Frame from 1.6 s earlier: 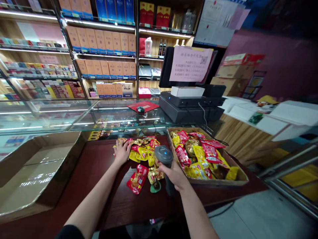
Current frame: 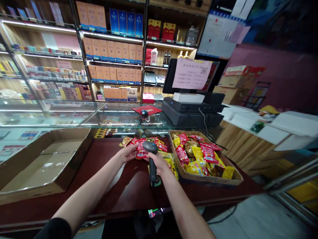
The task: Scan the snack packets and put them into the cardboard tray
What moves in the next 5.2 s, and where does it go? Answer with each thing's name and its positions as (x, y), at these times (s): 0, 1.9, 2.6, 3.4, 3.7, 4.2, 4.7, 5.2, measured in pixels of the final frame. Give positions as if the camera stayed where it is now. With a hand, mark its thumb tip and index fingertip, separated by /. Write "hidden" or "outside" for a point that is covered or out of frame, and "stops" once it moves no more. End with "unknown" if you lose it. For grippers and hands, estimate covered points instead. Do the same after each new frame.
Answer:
black handheld barcode scanner: (152, 159) hidden (231, 143) (153, 154) (149, 156) (149, 151) (153, 148) (151, 155)
red snack packet: (141, 149) (148, 143) (216, 141) hidden hidden hidden hidden hidden
yellow snack packet: (138, 153) (138, 153) (138, 153) (138, 153) (137, 151) (128, 144) (141, 141) (141, 135)
left hand: (139, 145)/(138, 146) (147, 140)/(144, 140) (191, 117)/(197, 131) (131, 141)/(131, 142) (136, 153)/(133, 152) (129, 142)/(129, 144) (141, 139)/(142, 138) (143, 135)/(141, 135)

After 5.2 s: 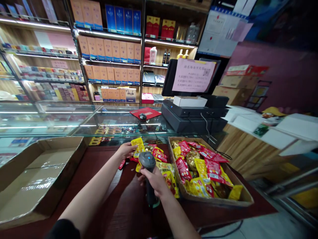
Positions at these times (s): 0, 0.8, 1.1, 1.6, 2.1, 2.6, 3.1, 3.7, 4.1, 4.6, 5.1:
black handheld barcode scanner: (149, 174) (146, 176) (146, 176) (161, 166) (219, 168) (188, 169) (154, 171) (157, 172) (159, 170) (156, 168) (147, 171)
yellow snack packet: (138, 146) (140, 145) (139, 145) (147, 156) (200, 157) (198, 161) (195, 164) stops
yellow snack packet: (142, 168) (142, 168) (142, 168) (142, 168) (142, 168) (142, 168) (142, 168) (146, 162) (147, 160) (144, 161) (138, 143)
left hand: (140, 146)/(138, 145) (141, 144)/(139, 143) (141, 145)/(139, 144) (148, 153)/(148, 152) (192, 146)/(197, 153) (158, 145)/(162, 147) (137, 157)/(138, 156) (147, 166)/(147, 163) (153, 171)/(155, 166) (146, 160)/(145, 159) (141, 145)/(138, 144)
right hand: (141, 170)/(142, 169) (139, 173)/(140, 175) (139, 173)/(140, 174) (155, 163)/(155, 157) (214, 161)/(213, 158) (182, 164)/(181, 157) (148, 165)/(147, 162) (151, 167)/(150, 163) (156, 162)/(153, 160) (152, 163)/(150, 159) (140, 168)/(140, 167)

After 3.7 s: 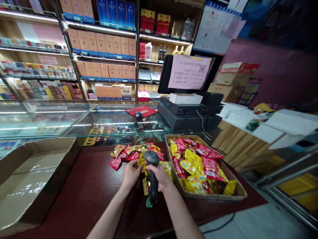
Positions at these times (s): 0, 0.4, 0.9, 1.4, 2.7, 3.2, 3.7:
black handheld barcode scanner: (153, 171) (155, 169) (152, 167) (144, 171) (150, 166) (185, 153) (205, 159)
yellow snack packet: (143, 161) (143, 160) (140, 160) (134, 142) (138, 150) (169, 143) (188, 166)
left hand: (144, 165)/(143, 162) (149, 170)/(151, 165) (143, 159)/(141, 159) (137, 144)/(133, 143) (140, 150)/(138, 149) (157, 129)/(168, 140) (165, 129)/(174, 141)
right hand: (147, 166)/(147, 162) (152, 161)/(149, 158) (148, 162)/(146, 158) (136, 168)/(136, 166) (143, 162)/(143, 157) (180, 146)/(177, 143) (199, 153)/(199, 149)

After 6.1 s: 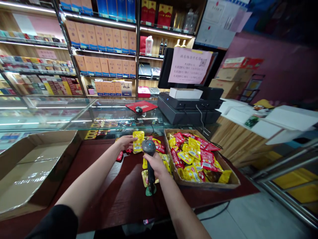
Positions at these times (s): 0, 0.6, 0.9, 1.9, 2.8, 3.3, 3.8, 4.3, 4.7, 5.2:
black handheld barcode scanner: (150, 159) (144, 163) (143, 163) (186, 140) (166, 147) (141, 147) (149, 155) (156, 157) (156, 158) (154, 157)
yellow snack packet: (138, 141) (139, 137) (139, 137) (169, 134) (181, 137) stops
gold foil snack packet: hidden hidden hidden hidden hidden hidden (139, 147) (139, 147) (140, 155) (140, 151)
left hand: (139, 138)/(137, 138) (141, 136)/(138, 136) (140, 137)/(138, 136) (162, 119)/(171, 129) (138, 124)/(143, 130) (129, 139)/(127, 135) (138, 156)/(137, 149) (133, 149)/(136, 148) (137, 150)/(137, 152) (142, 150)/(142, 150)
right hand: (143, 155)/(143, 152) (137, 159)/(137, 163) (137, 159)/(137, 162) (181, 135)/(179, 132) (162, 142)/(160, 139) (135, 144)/(135, 143) (143, 152)/(142, 149) (150, 153)/(149, 149) (150, 156)/(148, 151) (148, 156)/(146, 150)

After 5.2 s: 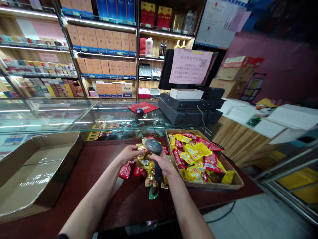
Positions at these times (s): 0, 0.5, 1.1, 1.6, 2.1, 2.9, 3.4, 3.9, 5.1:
black handheld barcode scanner: (156, 158) (150, 164) (149, 165) (164, 160) (215, 141) (155, 165) (142, 172) (148, 168) (152, 167)
gold foil snack packet: (143, 153) (140, 138) (140, 140) (149, 149) (195, 134) hidden hidden hidden hidden
red snack packet: (125, 171) (125, 171) (125, 171) (125, 171) (125, 171) (125, 171) (125, 171) hidden (140, 141)
left hand: (144, 152)/(145, 152) (142, 135)/(140, 136) (141, 137)/(139, 138) (149, 143)/(150, 145) (179, 116)/(184, 130) (133, 137)/(140, 147) (125, 159)/(127, 161) unknown
right hand: (151, 157)/(148, 151) (143, 160)/(143, 162) (142, 160)/(143, 165) (158, 155)/(157, 151) (208, 135)/(206, 132) (150, 160)/(148, 157) (136, 169)/(134, 166) (143, 170)/(138, 160) (143, 164)/(143, 161)

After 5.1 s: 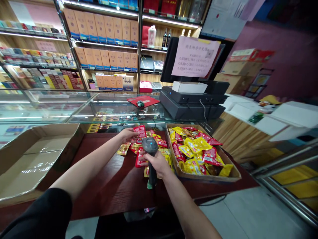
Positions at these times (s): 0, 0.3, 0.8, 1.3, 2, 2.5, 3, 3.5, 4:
black handheld barcode scanner: (151, 158) (150, 160) (150, 161) (154, 157) (218, 135) (190, 142) (143, 156) (141, 157) (148, 156)
red snack packet: (140, 133) (144, 131) (143, 130) (144, 131) (202, 126) hidden hidden hidden hidden
gold foil snack packet: (124, 149) (124, 149) (124, 149) (124, 149) (124, 149) (124, 149) (127, 149) (130, 150) (133, 151)
left hand: (142, 134)/(138, 133) (145, 131)/(142, 130) (144, 131)/(141, 129) (146, 132)/(143, 131) (192, 114)/(192, 123) (162, 117)/(165, 125) unknown
right hand: (142, 155)/(143, 153) (141, 157)/(142, 158) (142, 158)/(143, 161) (147, 153)/(147, 153) (211, 129)/(213, 129) (185, 139)/(183, 133) (138, 152)/(137, 149) (137, 154)/(136, 150) (144, 152)/(142, 147)

